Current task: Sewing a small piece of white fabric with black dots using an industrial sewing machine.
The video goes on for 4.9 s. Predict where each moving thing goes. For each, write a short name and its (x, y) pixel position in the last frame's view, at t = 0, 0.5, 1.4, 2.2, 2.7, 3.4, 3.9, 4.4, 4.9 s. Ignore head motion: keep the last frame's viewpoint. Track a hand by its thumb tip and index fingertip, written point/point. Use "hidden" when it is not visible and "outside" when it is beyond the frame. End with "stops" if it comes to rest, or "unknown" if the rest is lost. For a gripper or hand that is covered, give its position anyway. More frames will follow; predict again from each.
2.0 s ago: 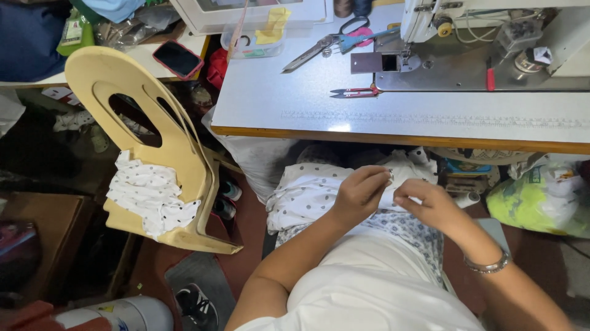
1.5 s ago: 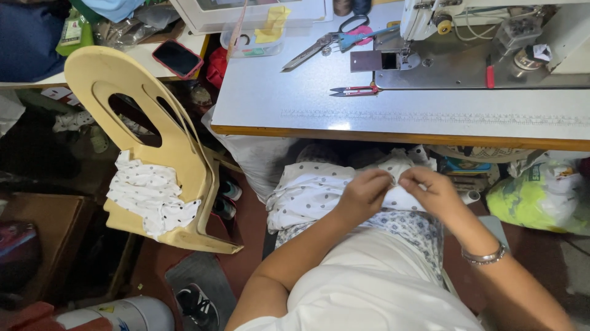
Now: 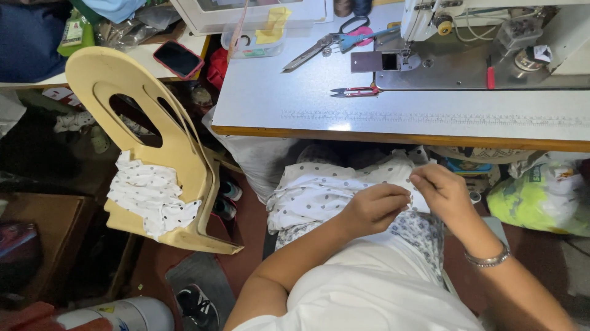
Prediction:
small metal bobbin with white thread: (410, 200) (387, 172) (388, 178) (371, 160) (373, 160) (401, 187) (386, 168) (384, 175) (398, 183)
left hand: (403, 200)/(406, 199) (386, 179)/(389, 176) (389, 184)/(391, 183) (373, 165)/(373, 163) (376, 167)/(377, 164) (397, 188)/(400, 187) (386, 177)/(390, 175) (385, 181)/(389, 179) (392, 182)/(395, 182)
right hand: (409, 178)/(406, 182) (396, 194)/(392, 198) (396, 184)/(394, 188) (388, 189)/(386, 195) (390, 193)/(385, 197) (406, 181)/(401, 183) (395, 196)/(391, 198) (396, 189)/(394, 189) (400, 172)/(396, 175)

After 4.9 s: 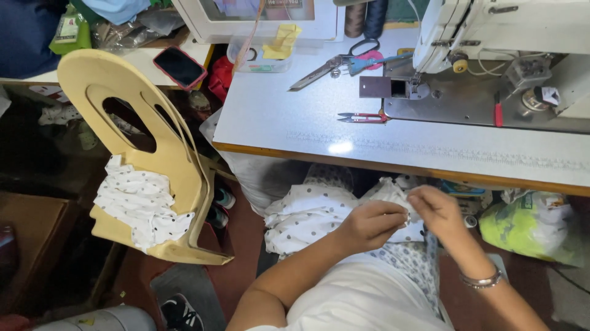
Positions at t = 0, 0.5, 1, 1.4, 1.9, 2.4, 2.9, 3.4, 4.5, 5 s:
small metal bobbin with white thread: (407, 219) (387, 183) (396, 196) (406, 211) (410, 213) (393, 200) (405, 215) (398, 177) (436, 133) (455, 118)
left hand: (400, 217)/(404, 217) (384, 192)/(388, 190) (395, 203)/(399, 202) (401, 215)/(405, 216) (400, 219)/(404, 218) (393, 209)/(396, 207) (399, 214)/(405, 216) (393, 187)/(394, 180) (429, 136)/(433, 130) (449, 124)/(456, 120)
right hand: (405, 202)/(402, 204) (391, 213)/(401, 218) (402, 209)/(399, 216) (409, 205)/(403, 208) (406, 213)/(402, 216) (402, 222)/(396, 223) (410, 203)/(403, 205) (397, 188)/(393, 192) (432, 149)/(430, 157) (451, 156)/(447, 159)

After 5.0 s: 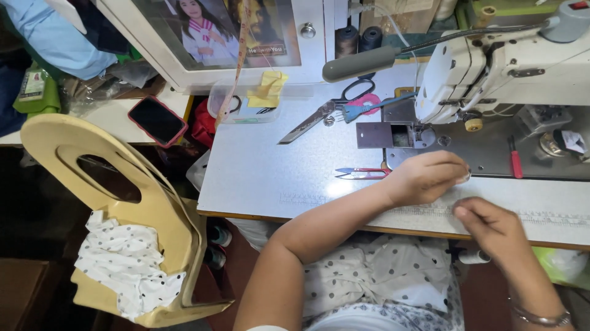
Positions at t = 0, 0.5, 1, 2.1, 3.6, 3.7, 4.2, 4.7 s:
small metal bobbin with white thread: (467, 175) (471, 197) (472, 202) (465, 189) (453, 295) (446, 281) (438, 273) (466, 326)
left hand: (461, 181)/(469, 177) (464, 201)/(470, 195) (464, 206)/(469, 197) (456, 196)/(462, 188) (447, 296)/(448, 291) (440, 285)/(440, 280) (438, 284)/(440, 280) (459, 328)/(463, 323)
right hand: (464, 209)/(459, 211) (486, 197)/(482, 201) (463, 206)/(457, 203) (461, 191)/(464, 202) (459, 264)/(454, 262) (440, 281)/(434, 277) (444, 302)/(443, 301) (469, 295)/(463, 293)

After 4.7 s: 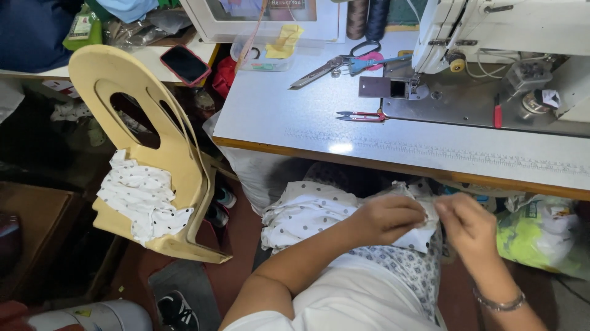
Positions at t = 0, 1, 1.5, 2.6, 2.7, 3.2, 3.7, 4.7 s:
small metal bobbin with white thread: (425, 218) (409, 194) (419, 219) (412, 212) (418, 208) (399, 192) (410, 207) (396, 188)
left hand: (419, 220)/(423, 216) (409, 206)/(413, 202) (414, 223)/(418, 221) (409, 216)/(412, 214) (410, 211)/(414, 209) (400, 198)/(403, 198) (409, 208)/(411, 206) (396, 197)/(400, 196)
right hand: (435, 208)/(431, 209) (420, 225)/(418, 223) (436, 213)/(432, 214) (424, 210)/(421, 210) (414, 212)/(412, 209) (407, 211)/(404, 213) (421, 199)/(414, 202) (402, 220)/(400, 222)

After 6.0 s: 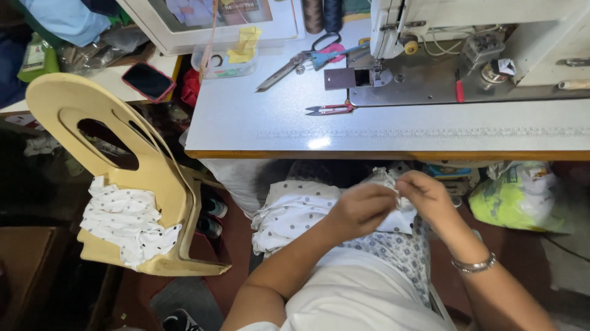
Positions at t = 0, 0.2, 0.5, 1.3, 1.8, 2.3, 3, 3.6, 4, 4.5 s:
small metal bobbin with white thread: (397, 198) (379, 182) (380, 177) (388, 189) (396, 196) (437, 199) (413, 262) (417, 214) (407, 226) (420, 239)
left hand: (390, 201)/(394, 202) (378, 193)/(383, 191) (379, 184)/(383, 181) (387, 189)/(386, 180) (393, 202)/(385, 177) (413, 200)/(420, 205) (416, 224)/(415, 220) (403, 238)/(401, 241) (396, 233)/(398, 233) (400, 229)/(402, 230)
right hand: (397, 186)/(393, 193) (386, 197)/(387, 205) (383, 198)/(383, 204) (391, 197)/(389, 185) (397, 199)/(395, 190) (438, 202)/(442, 194) (420, 270)/(423, 255) (418, 229)/(418, 219) (410, 233)/(409, 222) (424, 244)/(421, 231)

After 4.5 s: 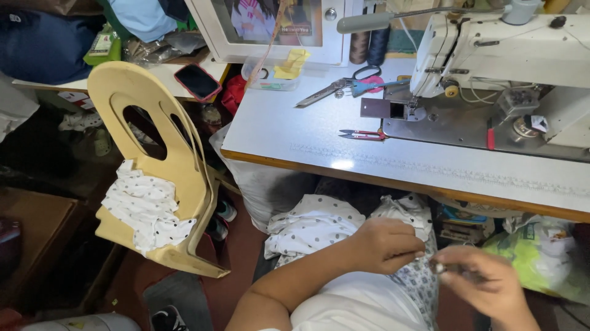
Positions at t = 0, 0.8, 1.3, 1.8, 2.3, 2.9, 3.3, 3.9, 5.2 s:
small metal bobbin with white thread: (438, 267) (441, 239) (419, 270) (428, 245) (433, 256) (468, 274) (467, 271) (429, 271) (452, 276)
left hand: (422, 252)/(423, 253) (424, 262)/(423, 262) (415, 248)/(416, 251) (421, 251)/(422, 252) (427, 242)/(424, 246) (441, 264)/(440, 266) (441, 265)/(441, 267) (437, 248)/(438, 252) (439, 266)/(436, 268)
right hand: (441, 273)/(440, 259) (438, 250)/(440, 241) (421, 268)/(419, 258) (426, 253)/(426, 244) (436, 257)/(434, 248) (466, 279)/(469, 264) (467, 278)/(470, 263) (436, 276)/(433, 267) (452, 279)/(454, 267)

